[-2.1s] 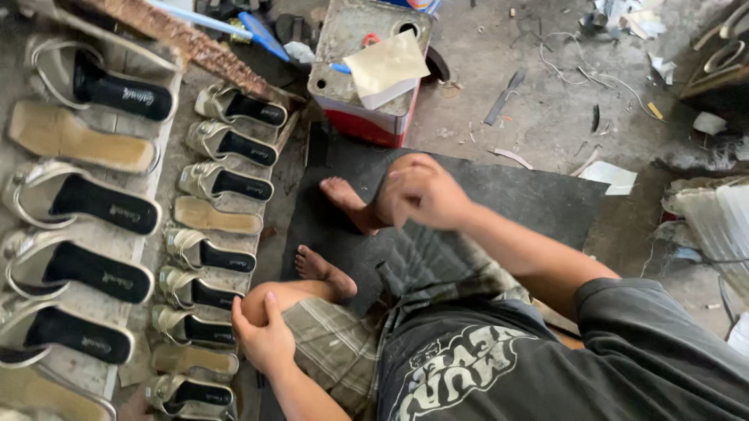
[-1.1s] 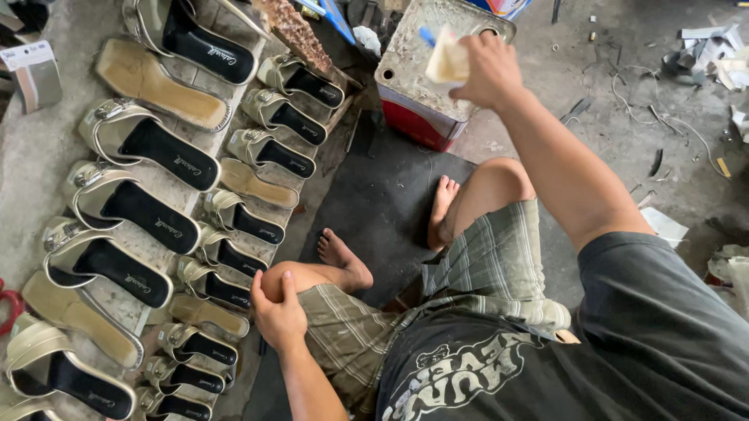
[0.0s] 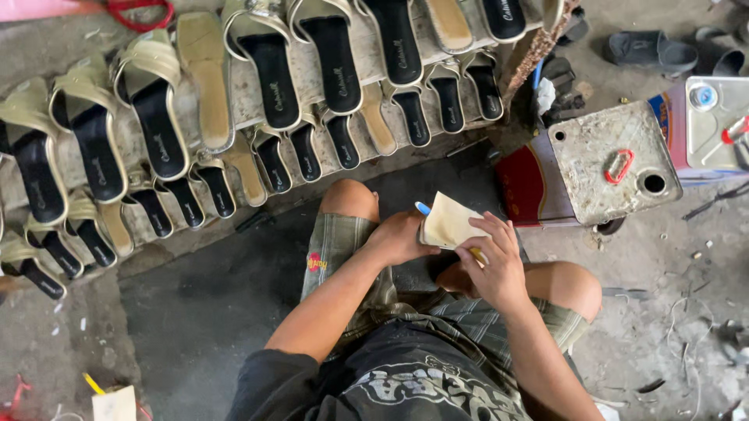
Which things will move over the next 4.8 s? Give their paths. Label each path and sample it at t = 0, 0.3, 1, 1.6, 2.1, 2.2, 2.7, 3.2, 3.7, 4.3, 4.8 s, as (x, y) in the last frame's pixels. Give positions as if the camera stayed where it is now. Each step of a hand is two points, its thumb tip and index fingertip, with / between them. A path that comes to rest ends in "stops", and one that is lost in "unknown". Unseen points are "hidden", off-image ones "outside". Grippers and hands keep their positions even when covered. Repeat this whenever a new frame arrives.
white plastic glue tub: (449, 232) (447, 230) (471, 224) (482, 221) (485, 217) (487, 218) (489, 211) (499, 211) (538, 224) (540, 225) (526, 227)
blue and white toothbrush: (424, 209) (440, 222) (454, 215) (458, 207) (462, 202) (463, 202) (455, 202) (461, 204) (503, 210) (513, 212) (504, 210)
beige square sheet: (453, 221) (481, 219) (612, 158) (615, 178) (615, 178) (618, 181) (614, 211) (541, 222) (530, 238) (512, 246) (516, 248)
red square metal tin with red handle: (597, 170) (597, 170) (597, 170) (597, 170) (604, 163) (609, 161) (590, 189) (530, 189) (524, 199) stops
left hand: (438, 253)/(438, 224) (438, 250)/(439, 210) (446, 242)/(447, 204) (455, 240)/(459, 195) (459, 236)/(461, 192) (460, 236)/(462, 192) (469, 235)/(466, 190) (477, 236)/(468, 195) (506, 245)/(505, 203) (513, 240)/(513, 199) (496, 241)/(505, 199)
right hand: (460, 252)/(468, 247) (495, 245)/(507, 240) (639, 158)/(647, 152) (608, 206)/(607, 218) (610, 201)/(600, 200) (615, 202)/(605, 201) (619, 240)/(609, 237) (563, 250)/(568, 244) (514, 252)/(525, 232) (508, 264)/(532, 235) (579, 256)/(586, 242)

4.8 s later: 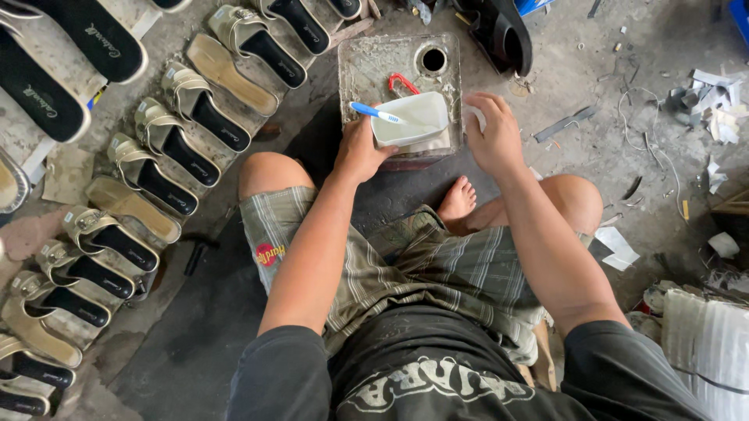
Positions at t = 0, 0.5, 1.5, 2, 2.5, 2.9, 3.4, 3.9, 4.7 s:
blue and white toothbrush: (377, 113) (375, 112) (443, 96) (471, 151) (488, 157) (452, 139) (468, 146) (462, 112) (459, 103)
gold sandal with black insole and red strip on its tan sole: (343, 6) (343, 6) (343, 6) (343, 6) (343, 6) (343, 6) (343, 6) (343, 6) outside
left hand: (396, 149)/(379, 103) (392, 150)/(375, 104) (391, 148)/(375, 104) (390, 148)/(377, 107) (390, 150)/(377, 108) (389, 146)/(375, 104) (392, 144)/(376, 99) (337, 21)/outside (298, 10)/(293, 8)
right hand: (470, 119)/(469, 101) (435, 105)/(438, 87) (429, 112)/(441, 98) (494, 167)/(496, 154) (501, 169)/(501, 154) (469, 159)/(464, 162) (484, 159)/(490, 149) (477, 119)/(481, 110) (474, 108)/(469, 97)

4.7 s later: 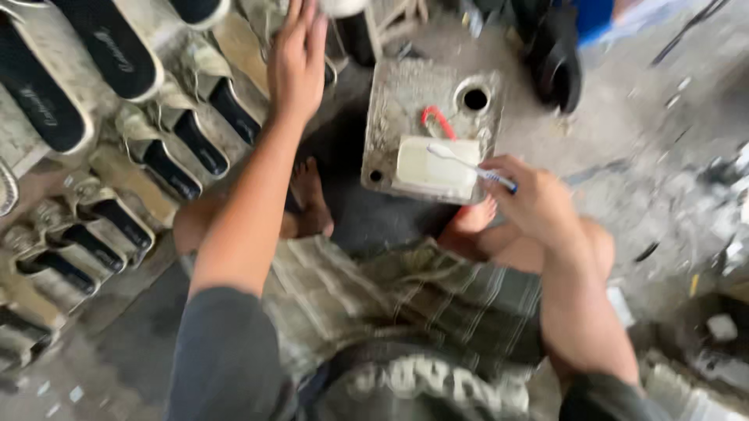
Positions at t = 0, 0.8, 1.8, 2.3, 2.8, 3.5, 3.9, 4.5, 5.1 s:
blue and white toothbrush: (474, 168) (444, 162) (479, 198) (412, 279) (412, 296) (411, 315) (411, 309) (415, 309) (421, 321)
gold sandal with black insole and red strip on its tan sole: (342, 9) (327, 262) (372, 248) (373, 276) (374, 272) (363, 288) (368, 317) (367, 327) (375, 353)
left hand: (319, 26)/(314, 17) (289, 233)/(328, 218) (351, 252)/(337, 227) (393, 305)/(348, 284) (392, 313)/(360, 315) (388, 323)/(351, 318) (383, 350)/(352, 310) (379, 374)/(354, 287) (365, 387)/(361, 272)
right hand: (488, 180)/(487, 163) (457, 175)/(460, 169) (491, 226)/(498, 211) (428, 298)/(427, 286) (427, 302)/(426, 296) (421, 320)/(420, 316) (423, 316)/(422, 313) (427, 315)/(429, 311) (432, 318)/(435, 318)

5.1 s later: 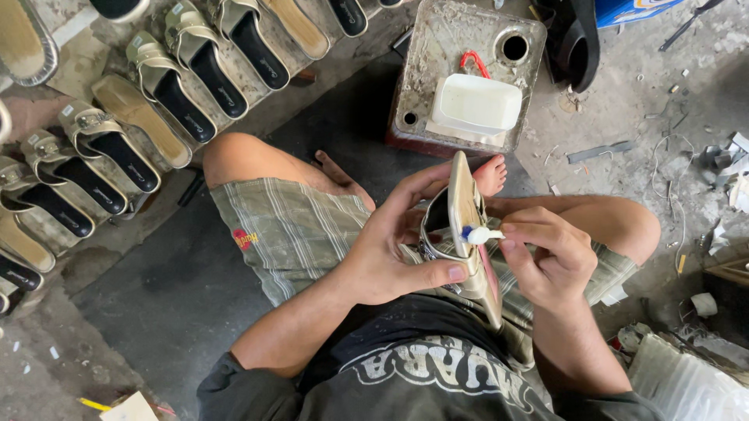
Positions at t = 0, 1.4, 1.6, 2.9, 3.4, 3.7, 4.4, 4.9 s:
blue and white toothbrush: (493, 235) (448, 246) (529, 152) (472, 225) (476, 244) (481, 242) (483, 244) (480, 256)
gold sandal with black insole and red strip on its tan sole: (472, 239) (404, 231) (421, 238) (451, 258) (454, 253) (454, 250) (446, 236) (444, 235)
left hand: (459, 275)/(448, 168) (361, 167)/(410, 167) (377, 186)/(416, 186) (426, 239)/(426, 175) (425, 224)/(421, 166) (430, 230)/(422, 167) (420, 210)/(405, 154) (408, 197)/(399, 153)
right hand: (503, 233)/(511, 229) (481, 241)/(478, 236) (516, 145)/(515, 138) (496, 234)/(494, 223) (498, 242)/(501, 232) (505, 245)/(504, 234) (508, 249)/(506, 239) (505, 257)/(508, 246)

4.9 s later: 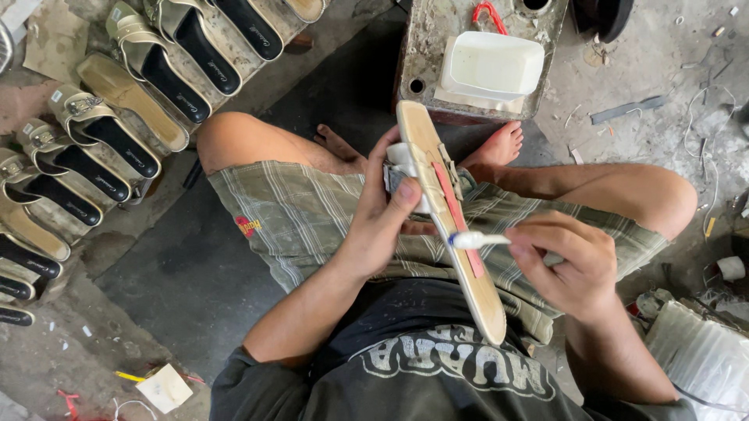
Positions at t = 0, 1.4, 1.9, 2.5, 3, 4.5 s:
blue and white toothbrush: (488, 240) (526, 69) (456, 205) (469, 229) (479, 234) (502, 199)
gold sandal with black insole and red strip on its tan sole: (448, 220) (397, 163) (431, 199) (430, 185) (438, 184) (463, 210)
left hand: (407, 181)/(398, 131) (427, 188)/(378, 135) (440, 197)/(416, 185) (432, 183)/(416, 162) (439, 193)/(425, 151) (448, 262)/(451, 154)
right hand: (514, 240)/(518, 229) (550, 92)/(549, 81) (477, 217)/(473, 205) (481, 238)/(482, 225) (486, 243)/(490, 233) (513, 205)/(521, 196)

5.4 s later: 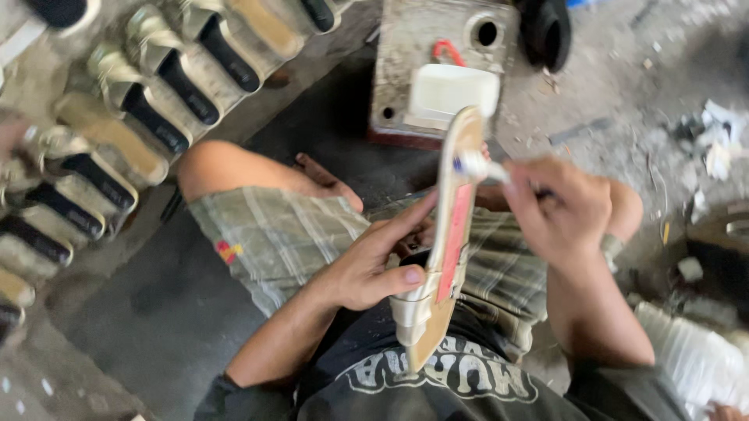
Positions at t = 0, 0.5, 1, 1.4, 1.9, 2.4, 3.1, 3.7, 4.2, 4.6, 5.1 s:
blue and white toothbrush: (494, 172) (464, 185) (483, 90) (447, 205) (443, 234) (442, 243) (445, 207) (482, 112) (478, 73) (561, 60) (664, 28)
gold sandal with black insole and red strip on its tan sole: (446, 240) (376, 163) (381, 164) (399, 164) (414, 167) (412, 165) (424, 181) (424, 215) (464, 208) (425, 80) outside
left hand: (420, 273)/(433, 184) (333, 168)/(372, 145) (348, 169)/(378, 151) (378, 182)/(394, 155) (390, 186)/(406, 157) (385, 181)/(406, 154) (392, 187)/(422, 169) (463, 239)/(397, 169) (428, 207)/(447, 117) (399, 72)/(386, 8) outside
right hand: (509, 180)/(511, 173) (482, 191)/(484, 185) (502, 107)/(504, 100) (469, 216)/(466, 201) (461, 228)/(465, 221) (464, 241)/(463, 230) (468, 213)/(468, 202) (487, 174)/(450, 161) (506, 119)/(461, 139) (558, 57)/(528, 75) (608, 54)/(620, 58)

